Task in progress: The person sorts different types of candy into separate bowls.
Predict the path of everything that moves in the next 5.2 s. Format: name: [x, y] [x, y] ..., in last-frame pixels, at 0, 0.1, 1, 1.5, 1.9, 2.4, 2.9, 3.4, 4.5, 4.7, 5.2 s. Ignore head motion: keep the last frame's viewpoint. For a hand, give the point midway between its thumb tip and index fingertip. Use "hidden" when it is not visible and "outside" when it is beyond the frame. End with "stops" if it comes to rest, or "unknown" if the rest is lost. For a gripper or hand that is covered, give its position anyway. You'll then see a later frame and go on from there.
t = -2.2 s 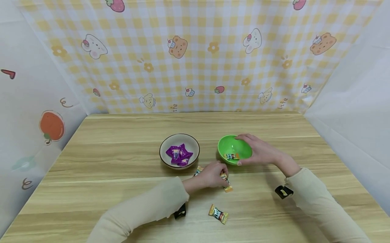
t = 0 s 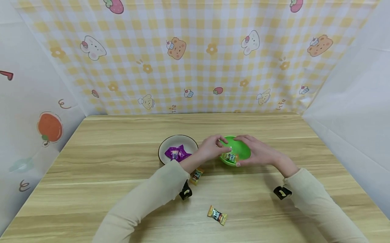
yellow wrapped candy: [218, 215] [218, 215] [218, 215] [218, 215] [218, 216] [217, 215] [217, 215] [218, 205] [220, 158] [221, 154] [227, 149]
left hand: [228, 148] [228, 149] [216, 198] [212, 209] [212, 212] [214, 214] [214, 218] [215, 209] [218, 159] [219, 155] [227, 150]

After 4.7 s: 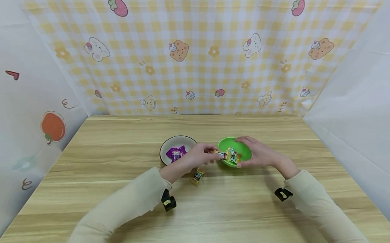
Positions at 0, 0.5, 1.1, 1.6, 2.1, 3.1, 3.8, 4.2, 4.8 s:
yellow wrapped candy: [222, 155] [229, 151] [234, 155] stops
yellow wrapped candy: [198, 176] [198, 176] [198, 176] [198, 176] [198, 176] [207, 188] [207, 188] [208, 185] [212, 171]
left hand: [220, 156] [229, 151] [227, 154] [209, 175] [203, 184] [207, 190] [206, 191] [209, 189] [213, 176]

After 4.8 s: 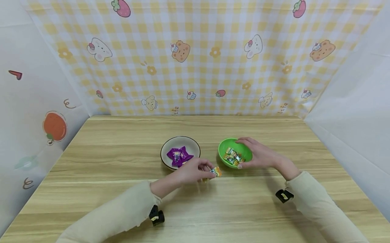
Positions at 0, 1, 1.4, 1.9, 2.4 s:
yellow wrapped candy: [213, 171] [226, 153] [228, 145] [230, 146] [233, 156]
left hand: [214, 176] [227, 155] [229, 148] stops

